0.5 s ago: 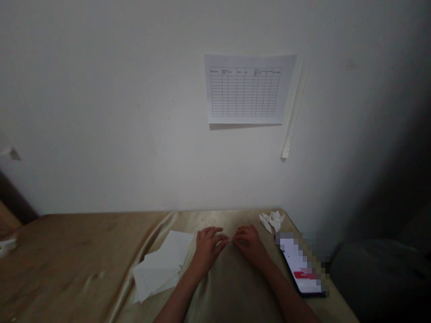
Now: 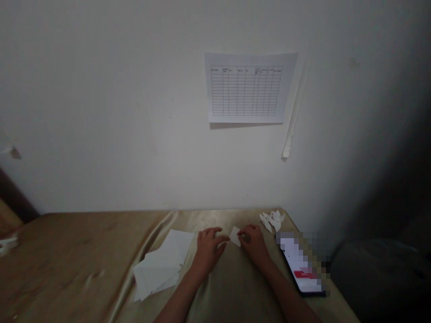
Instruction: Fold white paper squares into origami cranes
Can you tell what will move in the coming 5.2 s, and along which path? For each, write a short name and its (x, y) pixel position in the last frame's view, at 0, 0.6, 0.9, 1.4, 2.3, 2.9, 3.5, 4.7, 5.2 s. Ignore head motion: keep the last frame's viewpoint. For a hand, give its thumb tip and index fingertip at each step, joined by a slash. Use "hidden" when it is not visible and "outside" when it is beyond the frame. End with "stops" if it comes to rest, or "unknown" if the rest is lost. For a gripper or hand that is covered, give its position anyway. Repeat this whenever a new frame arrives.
small folded white paper: (236, 237) (235, 238) (231, 240) (229, 243) stops
left hand: (224, 245)/(229, 239) (228, 250)/(232, 239) (227, 252)/(231, 243) (229, 249)/(230, 251) (227, 257)/(229, 246) (229, 254)/(228, 246) (229, 255)/(228, 246) (231, 255)/(229, 245) (231, 254)/(232, 242)
right hand: (241, 237)/(238, 233) (249, 244)/(237, 239) (244, 247)/(233, 241) (238, 243)/(233, 246) (237, 241)/(235, 241) (235, 241)/(235, 242) (236, 241)/(235, 242) (235, 240)/(235, 241) (238, 237)/(237, 238)

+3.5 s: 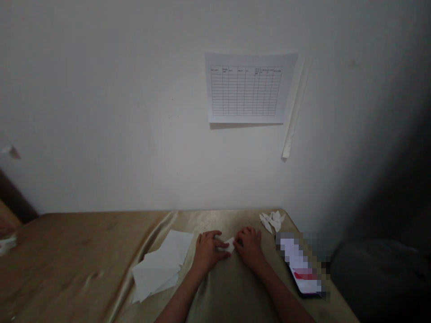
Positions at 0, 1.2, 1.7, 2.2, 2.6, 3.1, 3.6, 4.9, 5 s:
right hand: (236, 241)/(235, 243) (235, 240)/(235, 241) (237, 238)/(237, 239) (237, 239)/(237, 240) (236, 237)/(236, 239) (236, 236)/(236, 238) (236, 236)/(236, 236) (236, 254)/(236, 240) (235, 255)/(236, 240)

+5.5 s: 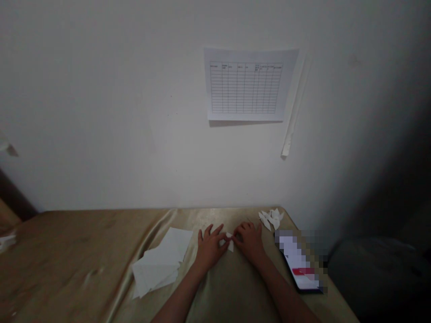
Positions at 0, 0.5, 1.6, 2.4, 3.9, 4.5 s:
right hand: (233, 236)/(234, 235) (233, 244)/(235, 237) (233, 250)/(231, 240) (232, 243)/(230, 245) stops

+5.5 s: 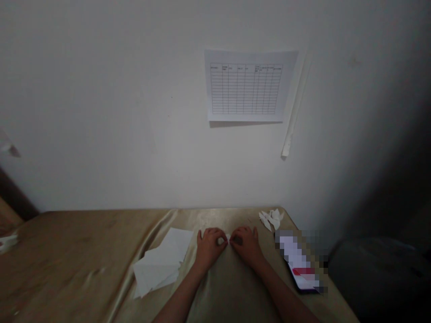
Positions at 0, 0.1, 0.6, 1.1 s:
right hand: (232, 241)/(230, 241) (232, 241)/(231, 242) (232, 241)/(230, 240) (240, 246)/(230, 241)

